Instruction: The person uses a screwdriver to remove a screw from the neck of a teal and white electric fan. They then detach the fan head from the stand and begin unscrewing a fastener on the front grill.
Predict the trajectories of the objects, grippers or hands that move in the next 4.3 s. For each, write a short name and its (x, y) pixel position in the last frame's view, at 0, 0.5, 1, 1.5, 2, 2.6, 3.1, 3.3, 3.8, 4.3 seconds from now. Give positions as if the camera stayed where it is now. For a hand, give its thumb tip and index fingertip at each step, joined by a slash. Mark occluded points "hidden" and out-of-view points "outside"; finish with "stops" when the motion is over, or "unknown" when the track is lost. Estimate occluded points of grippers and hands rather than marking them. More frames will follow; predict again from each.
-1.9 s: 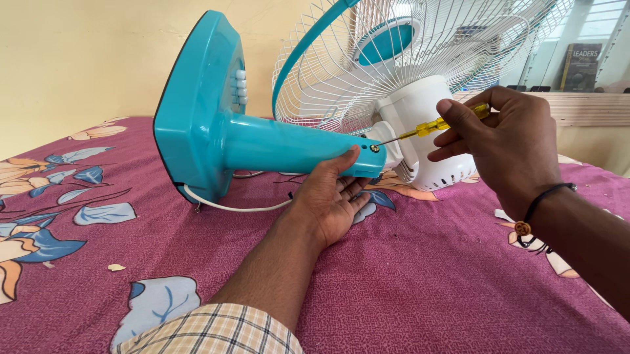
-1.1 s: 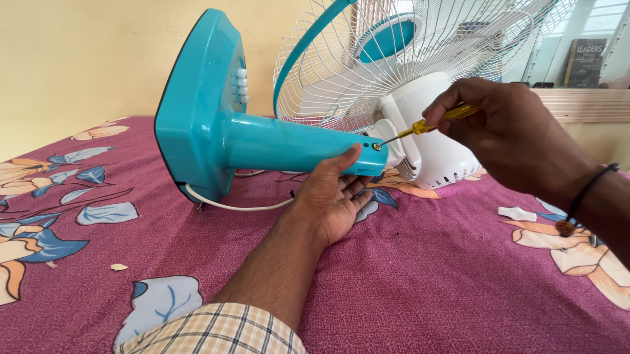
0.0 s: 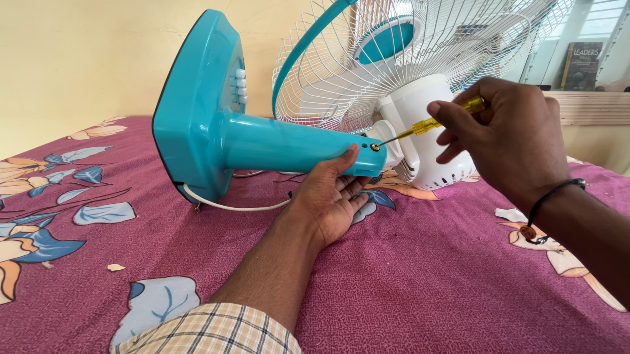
yellow screwdriver: (431, 123) (421, 128) (426, 128) (446, 119) (443, 116) (441, 115) (430, 115) (427, 115) (411, 103) (414, 107)
left hand: (357, 147)/(353, 158) (357, 148)/(355, 157) (358, 150)/(352, 160) (357, 148)/(352, 160) (356, 149)/(349, 162) (355, 148)/(352, 159) (355, 147)/(352, 158) (355, 147)/(352, 158) (344, 133)/(350, 153) (342, 133)/(349, 155)
right hand: (440, 111)/(451, 118) (439, 126)/(434, 132) (445, 127)/(446, 132) (471, 111)/(468, 106) (465, 103)/(463, 108) (462, 97)/(457, 105) (448, 100)/(445, 104) (441, 102)/(442, 105) (408, 69)/(416, 83) (423, 107)/(423, 98)

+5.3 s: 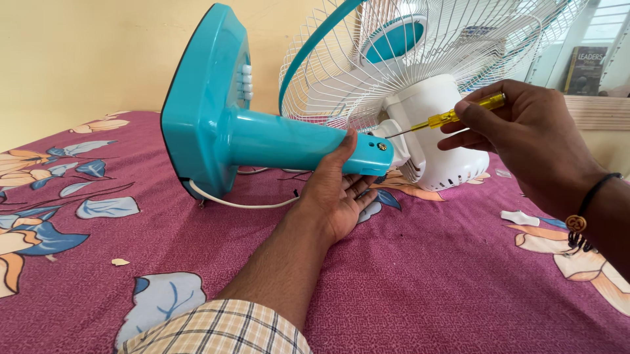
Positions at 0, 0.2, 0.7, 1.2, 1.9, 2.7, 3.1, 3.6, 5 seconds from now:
yellow screwdriver: (446, 118) (443, 123) (432, 120) (443, 122) (450, 117) (436, 118) (437, 117) (455, 111) (448, 105)
right hand: (465, 108)/(461, 110) (460, 116)/(456, 117) (436, 102)/(446, 107) (462, 116)/(463, 109) (466, 100)/(465, 109) (449, 109)/(455, 103) (455, 108)/(465, 92) (472, 95)/(484, 91) (468, 102)/(461, 94)

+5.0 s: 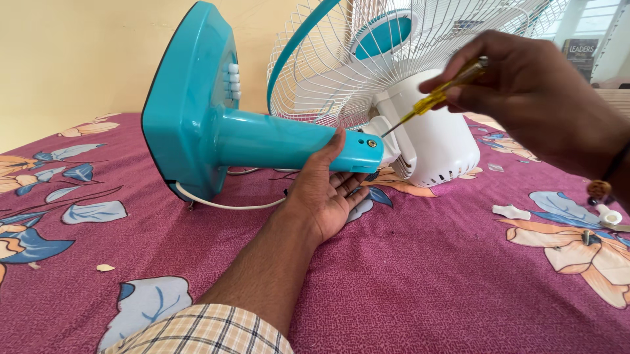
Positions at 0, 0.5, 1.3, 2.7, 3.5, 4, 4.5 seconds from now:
yellow screwdriver: (433, 99) (450, 140) (455, 228) stops
right hand: (453, 96)/(447, 89) (479, 123)/(470, 131) (425, 168)/(418, 161) (377, 154)/(374, 137) (373, 153)/(373, 139) (374, 148)/(381, 144) (375, 137)/(387, 137)

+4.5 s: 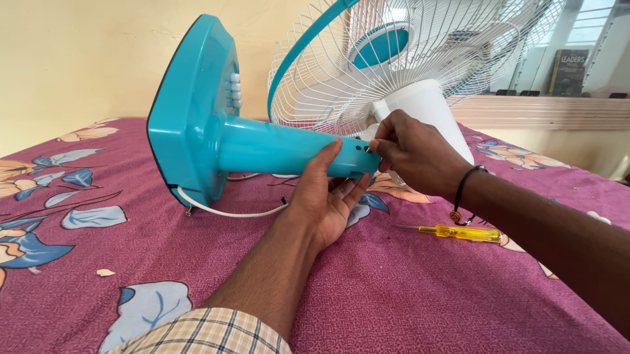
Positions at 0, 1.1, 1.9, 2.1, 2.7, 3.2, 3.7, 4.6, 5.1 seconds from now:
brass screw: (369, 148) (379, 145) (392, 173) (394, 174) (402, 177) (408, 180) (405, 171) (511, 207) (554, 232)
small metal nut: hidden (347, 184) (359, 205) (369, 202) (374, 210) (412, 172) (414, 176) (413, 177) (510, 200)
left hand: (338, 139)/(350, 156) (345, 141)/(360, 164) (339, 144)/(366, 167) (340, 138)/(370, 162) (343, 137)/(373, 162) (381, 167)/(383, 186) (412, 182)/(415, 162) (414, 184)/(402, 178) (518, 208)/(507, 200)
right hand: (371, 144)/(383, 144) (387, 146)/(384, 144) (405, 172)/(395, 172) (397, 191)/(381, 189) (381, 210)/(378, 209) (424, 177)/(417, 177) (429, 177)/(424, 180) (528, 196)/(513, 207) (567, 237)/(574, 232)

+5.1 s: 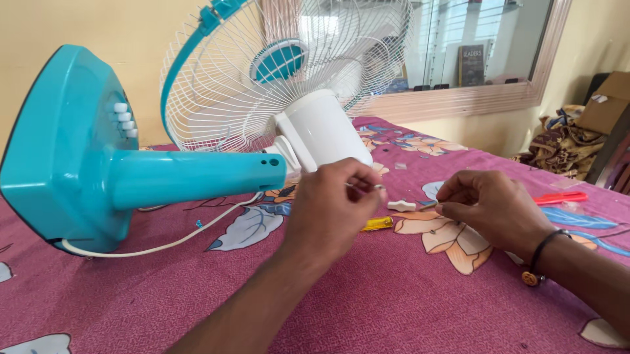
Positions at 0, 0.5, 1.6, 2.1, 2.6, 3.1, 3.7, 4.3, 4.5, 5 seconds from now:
teal fan stand: (118, 179) (118, 179) (118, 179) (99, 171) (92, 173) (83, 170) (73, 175) (81, 174) (83, 176) (86, 173)
white fan head with wire grill: (293, 86) (293, 86) (293, 86) (284, 72) (283, 71) (293, 70) (283, 75) (279, 72) stops
brass screw: (429, 206) (433, 209) (419, 230) stops
small metal nut: (379, 188) (413, 195) hidden hidden hidden hidden hidden hidden hidden hidden
left hand: (385, 194)/(377, 188) (417, 201)/(416, 191) (266, 194)/(262, 202) (220, 160)/(209, 175) (207, 146)/(231, 156) (203, 147)/(217, 166) (188, 152)/(210, 172) (195, 158)/(209, 178) (201, 163)/(206, 178) (208, 171)/(202, 182)
right hand: (441, 209)/(446, 203) (440, 207)/(446, 199) (376, 184)/(376, 176) (294, 170)/(339, 109) (294, 171)/(347, 129) (300, 163)/(352, 133) (311, 165)/(347, 123) (314, 165)/(350, 121) (315, 169)/(347, 120) (315, 162)/(346, 114)

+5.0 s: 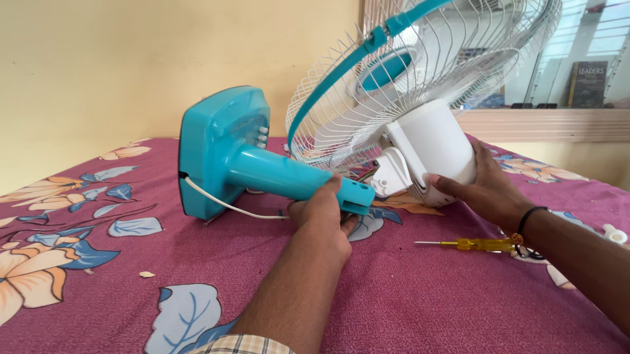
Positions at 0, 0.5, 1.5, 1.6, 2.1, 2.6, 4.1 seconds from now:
yellow screwdriver: (470, 244) (470, 244) (470, 244) (470, 244) (470, 244) (470, 244) (522, 167)
teal fan stand: (246, 165) (246, 166) (255, 171) (252, 171) (248, 167) (248, 166) (260, 172)
left hand: (338, 176)/(325, 185) (360, 196)/(357, 204) (359, 184)/(348, 169) (348, 188)/(334, 172) (363, 212)/(339, 175) (333, 180)/(328, 177) (379, 114)/(361, 28)
right hand: (430, 181)/(465, 138) (432, 184)/(470, 160) (465, 194)/(477, 172) (457, 197)/(473, 172) (439, 192)/(469, 143) (463, 198)/(475, 165) (467, 167)/(459, 172)

